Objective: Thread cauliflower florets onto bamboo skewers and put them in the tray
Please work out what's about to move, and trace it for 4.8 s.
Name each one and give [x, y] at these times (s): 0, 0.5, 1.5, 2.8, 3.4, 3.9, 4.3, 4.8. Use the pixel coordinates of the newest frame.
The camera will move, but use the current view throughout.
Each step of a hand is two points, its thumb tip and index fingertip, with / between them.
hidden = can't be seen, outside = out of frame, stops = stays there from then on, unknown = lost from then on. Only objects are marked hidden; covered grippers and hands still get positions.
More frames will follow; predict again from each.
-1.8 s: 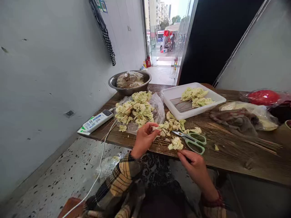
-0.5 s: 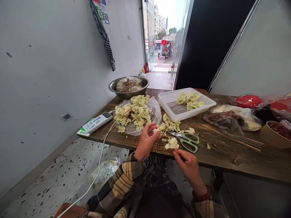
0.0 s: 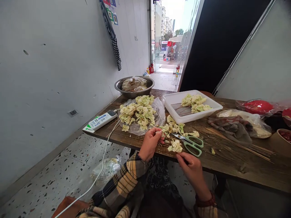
bamboo skewer with cauliflower florets: [175, 147] [175, 145] [180, 140] [173, 144] stops
small cauliflower floret: [162, 135] [170, 142] [176, 139] hidden hidden hidden hidden hidden
left hand: [164, 132]/[162, 132] [171, 141]/[169, 143] [162, 128]/[165, 127] [163, 128]/[162, 132] [165, 129]/[164, 131] [164, 128]/[163, 128] [164, 131]/[164, 132] [167, 133]/[167, 135]
right hand: [177, 155]/[176, 160] [178, 154]/[174, 155] [185, 148]/[181, 148] [178, 152]/[176, 154] [179, 151]/[175, 151] [179, 151]/[175, 151] [179, 152]/[175, 152] [180, 151]/[177, 153]

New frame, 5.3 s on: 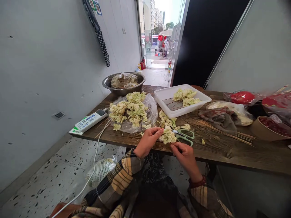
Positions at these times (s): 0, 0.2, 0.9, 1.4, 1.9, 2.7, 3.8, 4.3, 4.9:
bamboo skewer with cauliflower florets: [169, 137] [170, 137] [197, 129] [194, 129] [183, 131] [166, 136] [162, 133] stops
green-handled scissors: [183, 135] [183, 135] [183, 135] [183, 135] [183, 135] [183, 135] [183, 135] [180, 132] [184, 127]
green-stemmed cauliflower floret: hidden hidden hidden [176, 122] [153, 121] [150, 125] [148, 125] stops
left hand: [164, 130]/[164, 135] [166, 131]/[166, 135] [176, 124]/[180, 125] [175, 121]/[177, 122] [152, 117]/[150, 118] [149, 126]/[151, 124] [146, 125]/[147, 122] [147, 123]/[149, 121] [146, 122]/[148, 120]
right hand: [172, 145]/[170, 151] [173, 145]/[172, 151] [195, 139]/[190, 137] [193, 139]/[188, 138] [184, 143]/[180, 140] [170, 145]/[168, 147] [177, 141]/[174, 139] [185, 138]/[181, 133] [191, 132]/[187, 130]

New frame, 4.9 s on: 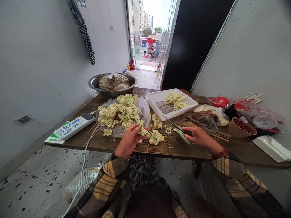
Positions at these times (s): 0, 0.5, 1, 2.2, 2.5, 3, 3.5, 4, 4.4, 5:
green-handled scissors: [178, 130] [182, 126] [169, 139] [191, 139] [195, 138] stops
green-stemmed cauliflower floret: [142, 129] [150, 126] [153, 130] [146, 130] [141, 129] [141, 132] [140, 131] [144, 131] [146, 130] [148, 131]
left hand: [143, 126]/[144, 125] [151, 128]/[152, 125] [155, 129]/[157, 130] [146, 131]/[147, 129] [140, 130]/[141, 127] [141, 132]/[142, 129] [140, 131]/[141, 129] [144, 130]/[144, 128] [146, 130]/[146, 127] [148, 131]/[147, 129]
right hand: [184, 135]/[180, 132] [179, 133]/[179, 128] [170, 148]/[171, 138] [193, 144]/[194, 143] [198, 144]/[198, 141] [164, 147]/[163, 146] [167, 144]/[163, 142] [167, 150]/[164, 151] stops

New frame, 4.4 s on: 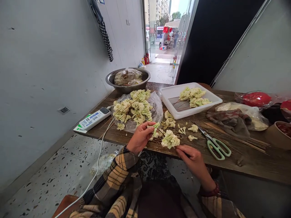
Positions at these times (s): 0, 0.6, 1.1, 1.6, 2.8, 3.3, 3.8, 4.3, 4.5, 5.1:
bamboo skewer with cauliflower florets: [170, 140] [171, 140] [170, 140] [170, 140] [165, 136] [171, 137] [178, 137] [183, 138] [176, 133] [178, 136]
green-stemmed cauliflower floret: [156, 128] [158, 129] [158, 131] [159, 131] [159, 131] [166, 132] hidden hidden hidden hidden
pale cauliflower floret: [193, 128] [193, 128] [193, 128] [193, 128] [193, 128] [193, 128] [193, 128] [188, 116] [186, 111] [169, 119]
left hand: [156, 128]/[156, 125] [158, 129]/[158, 127] [160, 131]/[159, 128] [161, 131]/[158, 130] [160, 129]/[160, 129] [170, 130]/[168, 131] [193, 121]/[194, 119] unknown
right hand: [178, 151]/[174, 150] [178, 151]/[174, 151] [177, 151]/[173, 151] [177, 150]/[174, 153] [173, 147]/[170, 153] [177, 147]/[175, 155] [187, 146]/[181, 145] [187, 145]/[181, 145] [188, 145]/[182, 145] [188, 148]/[182, 147]

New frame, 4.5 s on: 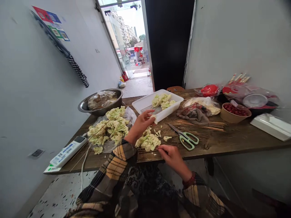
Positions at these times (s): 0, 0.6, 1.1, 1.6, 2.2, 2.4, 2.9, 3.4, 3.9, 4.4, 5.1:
pale cauliflower floret: [155, 119] [142, 131] [142, 130] [144, 132] stops
left hand: [156, 119]/[157, 114] [138, 131]/[140, 127] [139, 134]/[138, 127] [138, 133]/[138, 132] [138, 134]/[137, 134] [139, 135]/[137, 135] [139, 135]/[137, 135] [138, 135]/[136, 135] [138, 136]/[136, 136] [138, 136]/[137, 136] [139, 137]/[139, 139]

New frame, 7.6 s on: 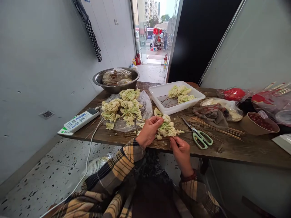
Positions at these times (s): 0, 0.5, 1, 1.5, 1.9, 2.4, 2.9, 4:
bamboo skewer with cauliflower florets: [167, 128] [168, 124] [160, 121] [162, 120] [163, 121] [163, 124] [165, 125] [200, 123]
left hand: [165, 120]/[163, 123] [161, 118]/[164, 117] [163, 120]/[158, 114] [164, 118]/[159, 113] [166, 120]/[161, 114] [160, 115]/[158, 114] [161, 117]/[160, 118] [181, 132]/[183, 130]
right hand: [171, 139]/[171, 147] [171, 136]/[169, 142] [164, 136]/[161, 133] [165, 134]/[164, 142] [167, 135]/[166, 142] [166, 136]/[164, 143] [166, 136]/[166, 144] [198, 134]/[193, 133]

